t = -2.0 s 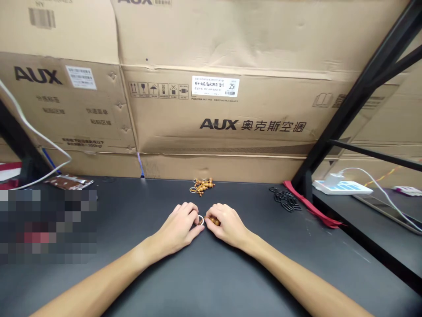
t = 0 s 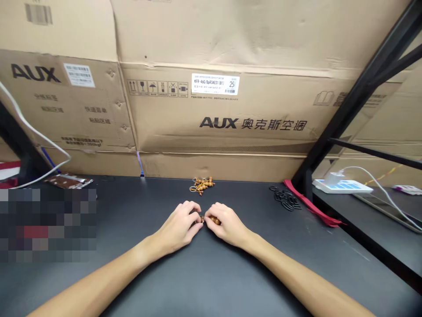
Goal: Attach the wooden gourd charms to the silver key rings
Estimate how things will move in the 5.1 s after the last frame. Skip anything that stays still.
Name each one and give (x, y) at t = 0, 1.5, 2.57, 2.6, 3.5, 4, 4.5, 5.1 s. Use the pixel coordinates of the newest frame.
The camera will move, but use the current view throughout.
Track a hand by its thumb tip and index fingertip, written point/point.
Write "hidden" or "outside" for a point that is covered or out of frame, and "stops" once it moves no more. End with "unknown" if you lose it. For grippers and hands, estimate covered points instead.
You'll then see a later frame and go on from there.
wooden gourd charm: (214, 220) (214, 221) (216, 218) (216, 218) (215, 218) (210, 215) (204, 192) (204, 192)
silver key ring: (201, 218) (200, 217) (201, 218) (201, 218) (201, 219) (199, 215) (197, 194) (197, 194)
left hand: (201, 223)/(200, 226) (200, 221)/(199, 224) (198, 219)/(199, 225) (198, 219)/(199, 225) (200, 221)/(200, 228) (198, 220)/(194, 223) (195, 217)/(195, 204) (196, 218)/(195, 204)
right hand: (208, 218)/(207, 223) (206, 218)/(206, 223) (208, 216)/(208, 222) (208, 216)/(207, 222) (208, 217)/(207, 222) (210, 210)/(215, 219) (206, 220)/(204, 203) (205, 222)/(204, 202)

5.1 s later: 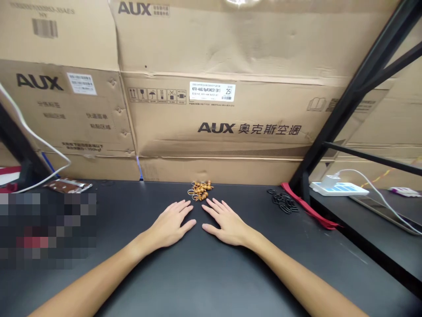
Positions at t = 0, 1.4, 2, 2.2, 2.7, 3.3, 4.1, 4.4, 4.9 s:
wooden gourd charm: (202, 196) (202, 196) (202, 196) (203, 198) (205, 216) (205, 220) (206, 224) (206, 221) (207, 218)
silver key ring: (195, 197) (195, 197) (195, 197) (197, 201) (201, 223) (199, 222) (200, 221) (199, 221) (201, 224)
left hand: (195, 222)/(194, 208) (195, 221)/(194, 208) (199, 220)/(199, 202) (197, 222)/(199, 205) (200, 229)/(203, 225) (199, 225)/(200, 229) stops
right hand: (204, 226)/(202, 206) (204, 226)/(203, 206) (203, 226)/(202, 206) (204, 224)/(203, 207) (209, 220)/(201, 215) (205, 221)/(205, 226) (204, 225)/(203, 228) (204, 223)/(204, 227) (207, 220)/(209, 225)

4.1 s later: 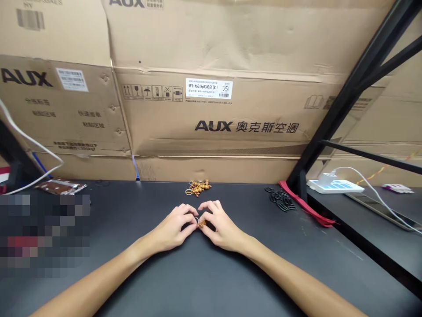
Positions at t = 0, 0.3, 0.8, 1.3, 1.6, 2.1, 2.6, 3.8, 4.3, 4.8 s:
wooden gourd charm: (203, 224) (204, 221) (204, 218) (203, 219) (203, 220) (203, 217) (202, 219) (219, 200) (223, 198) (223, 198)
silver key ring: (197, 221) (196, 221) (199, 225) (198, 222) (198, 223) (200, 224) (198, 221) hidden (173, 199) (173, 199)
wooden gourd charm: hidden hidden hidden hidden hidden hidden (197, 190) (197, 190) (204, 220) (202, 220)
silver key ring: (188, 192) (188, 192) (188, 192) (188, 192) (188, 192) (188, 192) (188, 192) (190, 192) (202, 223) (200, 225)
left hand: (196, 225)/(197, 230) (196, 226)/(194, 230) (196, 227)/(197, 229) (196, 222)/(196, 229) (197, 225)/(197, 229) (198, 228)/(199, 231) (196, 224)/(197, 230) (187, 205)/(192, 198) (200, 226)/(202, 231) (200, 227)/(199, 228)
right hand: (201, 225)/(201, 228) (202, 223)/(201, 227) (205, 220)/(207, 226) (203, 220)/(206, 227) (203, 220)/(206, 228) (204, 219)/(206, 226) (203, 220)/(205, 225) (221, 202)/(215, 197) (209, 220)/(202, 218) (206, 221)/(207, 226)

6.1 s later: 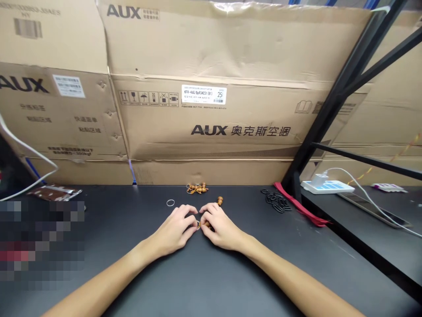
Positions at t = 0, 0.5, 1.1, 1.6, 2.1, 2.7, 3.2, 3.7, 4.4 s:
wooden gourd charm: (206, 224) (205, 225) (205, 224) (205, 223) (206, 223) (205, 222) (210, 213) (213, 207) hidden
silver key ring: (198, 225) (197, 226) (197, 225) (197, 224) (197, 224) (198, 225) (185, 214) (181, 211) (175, 205)
wooden gourd charm: hidden hidden hidden hidden hidden hidden hidden (194, 189) (199, 222)
silver key ring: hidden hidden hidden hidden hidden hidden hidden (189, 187) (194, 224)
left hand: (195, 227)/(195, 231) (196, 228)/(195, 230) (195, 225)/(194, 231) (195, 225)/(194, 230) (195, 226)/(194, 231) (195, 226)/(194, 231) (186, 217)/(185, 221) (192, 203)/(194, 195) (193, 228)/(194, 231)
right hand: (204, 225)/(204, 229) (202, 228)/(202, 231) (202, 225)/(202, 228) (201, 225)/(202, 228) (201, 224)/(201, 227) (202, 223)/(202, 226) (211, 211)/(209, 213) (213, 204)/(211, 207) (203, 221)/(199, 220)

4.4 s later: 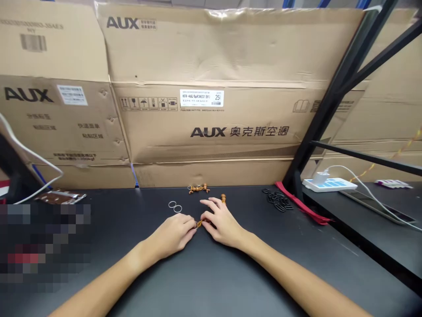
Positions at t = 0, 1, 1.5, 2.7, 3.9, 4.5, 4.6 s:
wooden gourd charm: (200, 223) (209, 227) (210, 227) (212, 215) hidden (228, 209) (228, 209)
silver key ring: (195, 225) (196, 226) (196, 225) (192, 221) (174, 207) stops
wooden gourd charm with key ring: (195, 188) (195, 188) (195, 188) (195, 188) (200, 188) (202, 223) (203, 223)
left hand: (195, 229)/(196, 232) (195, 229)/(194, 231) (194, 227)/(195, 232) (191, 223)/(190, 227) (199, 197)/(197, 187) (199, 234)/(207, 219) (199, 232)/(206, 219)
right hand: (205, 222)/(201, 221) (202, 226)/(205, 231) (203, 226)/(205, 230) (210, 214)/(210, 215) (206, 217)/(202, 213) (206, 222)/(202, 220) (205, 223)/(201, 221)

